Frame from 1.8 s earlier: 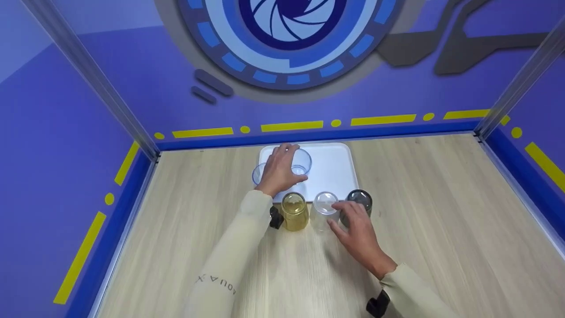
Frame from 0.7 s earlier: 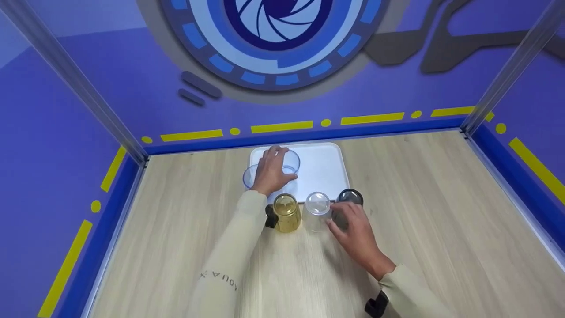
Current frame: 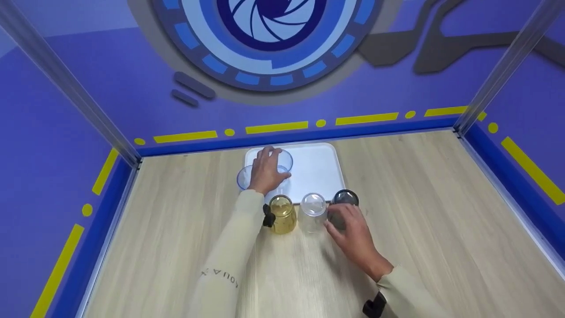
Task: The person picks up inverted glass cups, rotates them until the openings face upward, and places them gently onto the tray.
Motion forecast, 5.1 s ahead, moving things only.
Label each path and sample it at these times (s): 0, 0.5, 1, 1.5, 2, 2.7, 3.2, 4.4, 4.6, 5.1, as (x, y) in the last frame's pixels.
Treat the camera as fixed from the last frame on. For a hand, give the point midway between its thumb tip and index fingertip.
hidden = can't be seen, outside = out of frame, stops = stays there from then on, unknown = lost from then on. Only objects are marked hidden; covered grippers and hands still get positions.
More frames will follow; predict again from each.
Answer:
left hand: (289, 165) (287, 164) (285, 164) (284, 162) (284, 163) (285, 161) (286, 163) (292, 179) (293, 184) (293, 197)
right hand: (329, 220) (329, 220) (332, 220) (334, 221) (333, 219) (331, 215) (326, 213) (316, 212) (314, 212) (306, 215)

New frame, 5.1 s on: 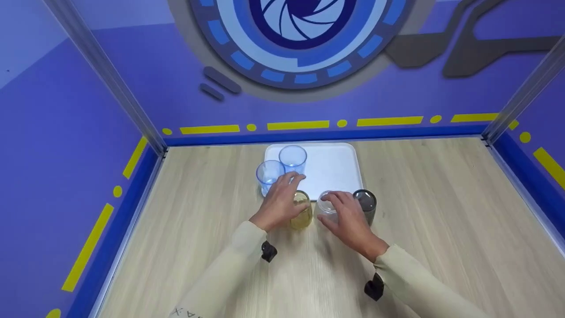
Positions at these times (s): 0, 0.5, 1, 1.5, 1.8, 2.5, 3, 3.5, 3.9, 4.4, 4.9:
left hand: (310, 193) (308, 200) (307, 205) (307, 205) (306, 205) (302, 202) (300, 201) (300, 198) (300, 196) stops

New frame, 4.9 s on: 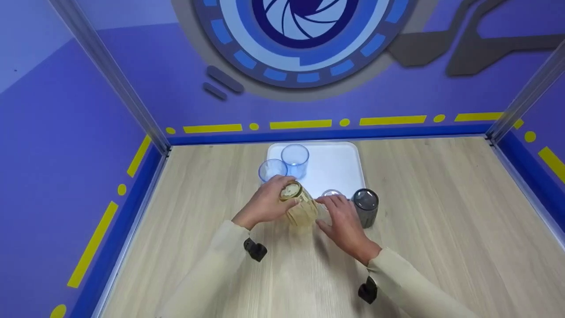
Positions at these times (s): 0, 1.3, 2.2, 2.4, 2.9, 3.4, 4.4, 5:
left hand: (300, 192) (300, 189) (301, 188) (301, 188) (300, 186) (299, 187) (298, 209) (307, 215)
right hand: (319, 213) (321, 212) (327, 209) (328, 209) (330, 205) (331, 204) (328, 206) (325, 211)

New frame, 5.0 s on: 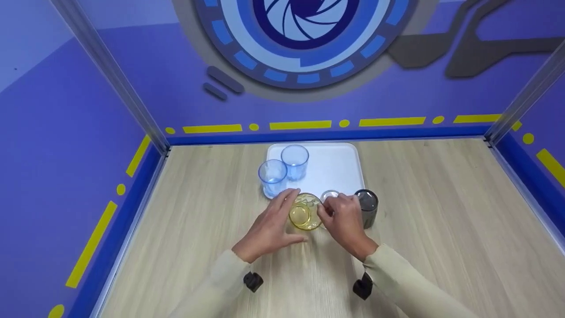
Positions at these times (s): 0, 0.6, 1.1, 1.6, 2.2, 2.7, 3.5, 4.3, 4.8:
yellow glass cup: (305, 212) (306, 215) (305, 217) (304, 214) (303, 203) (303, 196) (307, 189) (308, 182) (309, 180)
left hand: (307, 216) (312, 218) (314, 219) (312, 215) (310, 206) (310, 199) (313, 192) (314, 185) (316, 184)
right hand: (325, 212) (325, 215) (326, 217) (323, 212) (330, 200) (337, 201) (336, 207) stops

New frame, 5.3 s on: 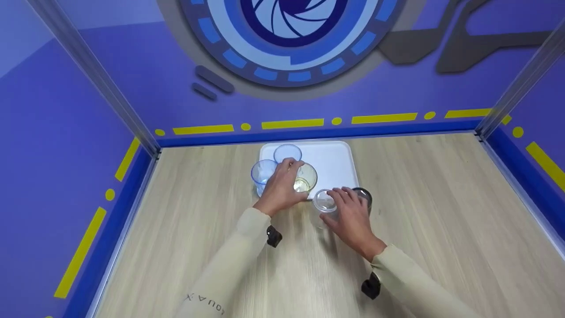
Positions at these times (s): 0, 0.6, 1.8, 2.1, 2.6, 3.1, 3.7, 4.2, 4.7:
right hand: (326, 207) (325, 206) (324, 207) (326, 207) (329, 204) (332, 202) (335, 199) stops

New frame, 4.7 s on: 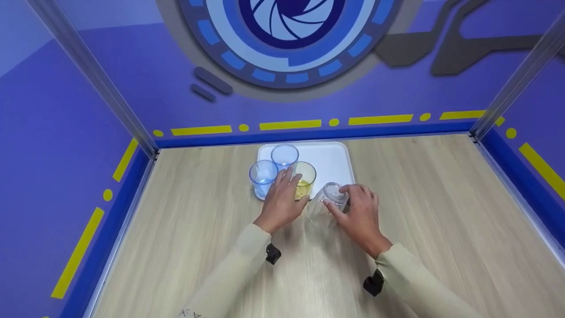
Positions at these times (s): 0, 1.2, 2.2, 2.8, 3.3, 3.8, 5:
clear glass cup: (327, 205) (322, 203) (323, 201) (328, 199) (325, 197) (324, 192) (327, 179)
left hand: (308, 188) (321, 205) (321, 207) (321, 204) (323, 200) (321, 196) (327, 183)
right hand: (336, 200) (339, 203) (347, 203) (353, 201) (352, 198) (354, 192) (358, 196)

